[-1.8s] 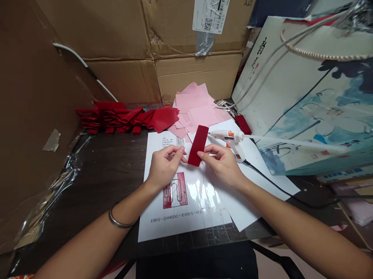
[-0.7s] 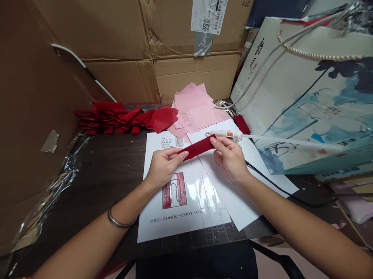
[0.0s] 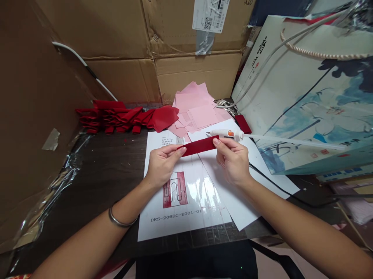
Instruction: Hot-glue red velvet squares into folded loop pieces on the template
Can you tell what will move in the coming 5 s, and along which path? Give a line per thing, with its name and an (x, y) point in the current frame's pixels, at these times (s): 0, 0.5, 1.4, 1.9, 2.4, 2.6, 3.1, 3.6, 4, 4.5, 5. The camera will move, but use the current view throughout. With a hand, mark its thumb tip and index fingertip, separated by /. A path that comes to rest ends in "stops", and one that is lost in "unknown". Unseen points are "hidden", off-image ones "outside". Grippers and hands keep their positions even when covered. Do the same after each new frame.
folded red velvet strip: (199, 146) (198, 149) (196, 149) (196, 159) (195, 159) (193, 153) (196, 152) (190, 151) (185, 161) (185, 159) (183, 157)
white hot glue gun: (231, 135) (231, 135) (231, 135) (231, 135) (231, 135) (231, 135) (231, 135) (231, 135) (231, 135) (231, 135) (234, 145)
left hand: (188, 148)/(187, 147) (188, 153)/(188, 152) (190, 153)/(196, 155) (191, 160)/(196, 159) (191, 159)/(193, 158) (190, 157)/(192, 148) (190, 155)/(192, 156) (177, 140)/(179, 142) (193, 168)/(191, 155) (191, 163)/(191, 154) (189, 160)/(191, 151)
right hand: (214, 139)/(213, 144) (212, 141)/(211, 144) (206, 144)/(202, 144) (199, 161)/(190, 158) (199, 160)/(193, 159) (205, 147)/(203, 148) (209, 141)/(206, 144) (204, 147)/(202, 149) (196, 161)/(197, 148) (228, 157)/(240, 138) (228, 150)/(228, 162)

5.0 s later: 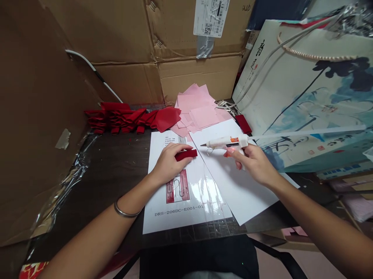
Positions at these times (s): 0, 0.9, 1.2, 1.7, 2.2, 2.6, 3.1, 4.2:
white hot glue gun: (233, 143) (214, 150) (211, 150) (208, 149) (205, 149) (204, 149) (221, 150) (229, 137)
left hand: (191, 158)/(192, 150) (184, 157)/(188, 158) (185, 159)/(188, 157) (184, 160)/(188, 158) (184, 161)/(189, 157) (186, 162)/(189, 158) (188, 163)/(190, 155) (187, 155)/(189, 144)
right hand: (227, 148)/(228, 159) (213, 158)/(226, 165) (212, 157)/(226, 162) (210, 156)/(224, 159) (210, 155)/(215, 158) (207, 156)/(213, 156) (218, 156)/(218, 157) (212, 171)/(216, 159)

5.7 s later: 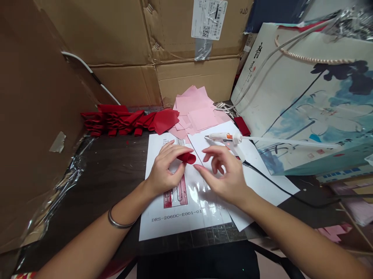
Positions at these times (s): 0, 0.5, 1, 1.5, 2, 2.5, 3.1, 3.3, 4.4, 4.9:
folded red velvet strip: (186, 158) (184, 169) (183, 171) (182, 171) (181, 172) (182, 170) (183, 169) (183, 168) stops
white hot glue gun: (230, 139) (230, 139) (264, 167) (232, 173) (228, 171) (232, 171) (235, 175) (233, 179) (237, 178) (238, 176)
left hand: (184, 163)/(194, 152) (186, 170)/(194, 168) (186, 175)/(195, 171) (187, 176)/(195, 171) (186, 176)/(195, 172) (186, 175)/(195, 170) (188, 174)/(195, 170) (188, 172)/(194, 170) (189, 168)/(195, 168) (187, 167)/(194, 165)
right hand: (201, 168)/(206, 154) (229, 147)/(233, 144) (246, 177)/(244, 180) (223, 186)/(221, 177) (220, 183)/(216, 176) (224, 185)/(220, 175) (229, 186)/(226, 182) (229, 188)/(226, 179) (233, 184)/(231, 176) (233, 184)/(231, 175)

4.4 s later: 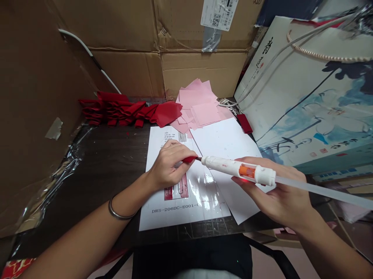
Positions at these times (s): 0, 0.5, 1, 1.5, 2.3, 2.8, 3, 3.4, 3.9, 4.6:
folded red velvet strip: (189, 159) (188, 158) (187, 153) (185, 153) (190, 162) (191, 164) (191, 165) (192, 161) (193, 159) (196, 165)
white hot glue gun: (244, 170) (244, 169) (263, 160) (232, 132) stops
left hand: (192, 160)/(198, 160) (190, 160)/(198, 158) (193, 157)/(196, 153) (192, 156)/(196, 149) (195, 155)/(194, 144) (194, 150)/(190, 154) (195, 151)/(191, 154) (187, 145)/(195, 148) (195, 151)/(192, 152) (196, 153)/(195, 160)
right hand: (237, 178)/(236, 169) (237, 177)/(235, 169) (246, 167)/(247, 163) (227, 138)/(227, 136) (197, 150)/(196, 155) (197, 150)/(198, 155) (196, 151)/(199, 157) (198, 151)/(195, 153) (197, 150)/(197, 151) (197, 153)/(199, 157)

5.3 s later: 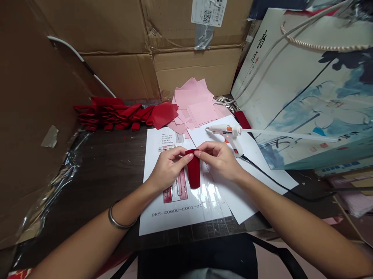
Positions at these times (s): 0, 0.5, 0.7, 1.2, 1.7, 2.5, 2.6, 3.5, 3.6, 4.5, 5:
left hand: (194, 155)/(193, 161) (194, 155)/(191, 156) (193, 156)/(192, 154) (191, 157)/(194, 155) (189, 158)/(195, 158) (190, 159)/(195, 159) (190, 160)/(196, 160) (191, 163)/(198, 162) (190, 162)/(198, 162) (190, 157)/(192, 156) (196, 158)/(208, 148)
right hand: (195, 154)/(195, 157) (194, 153)/(195, 156) (195, 153)/(195, 156) (198, 156)/(193, 157) (200, 158)/(194, 160) (200, 159)/(195, 160) (201, 159)/(195, 160) (200, 161)/(195, 164) (200, 161)/(195, 162) (192, 162)/(193, 162) (192, 164)/(188, 168)

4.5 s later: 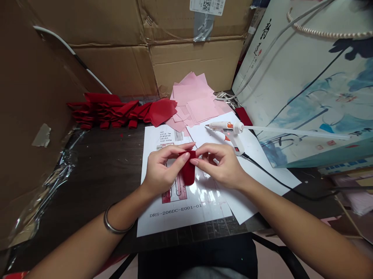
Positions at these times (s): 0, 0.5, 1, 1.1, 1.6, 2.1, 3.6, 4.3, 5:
folded red velvet strip: (188, 168) (191, 173) (190, 179) (189, 177) (188, 175) (196, 156) (197, 169) (192, 168) (196, 158)
left hand: (189, 156)/(191, 156) (195, 157)/(207, 146) (191, 157)/(208, 145) (191, 156)/(209, 146) (176, 147)/(203, 146) (176, 158)/(190, 129) (187, 155)/(193, 133) (198, 162)/(198, 165) (198, 159)/(200, 160)
right hand: (191, 162)/(192, 161) (191, 164)/(186, 168) (183, 176)/(190, 182) (183, 175)/(189, 181) (184, 171)/(187, 182) (194, 153)/(195, 163) (192, 156)/(190, 164) (192, 149)/(181, 156) (207, 137)/(183, 141)

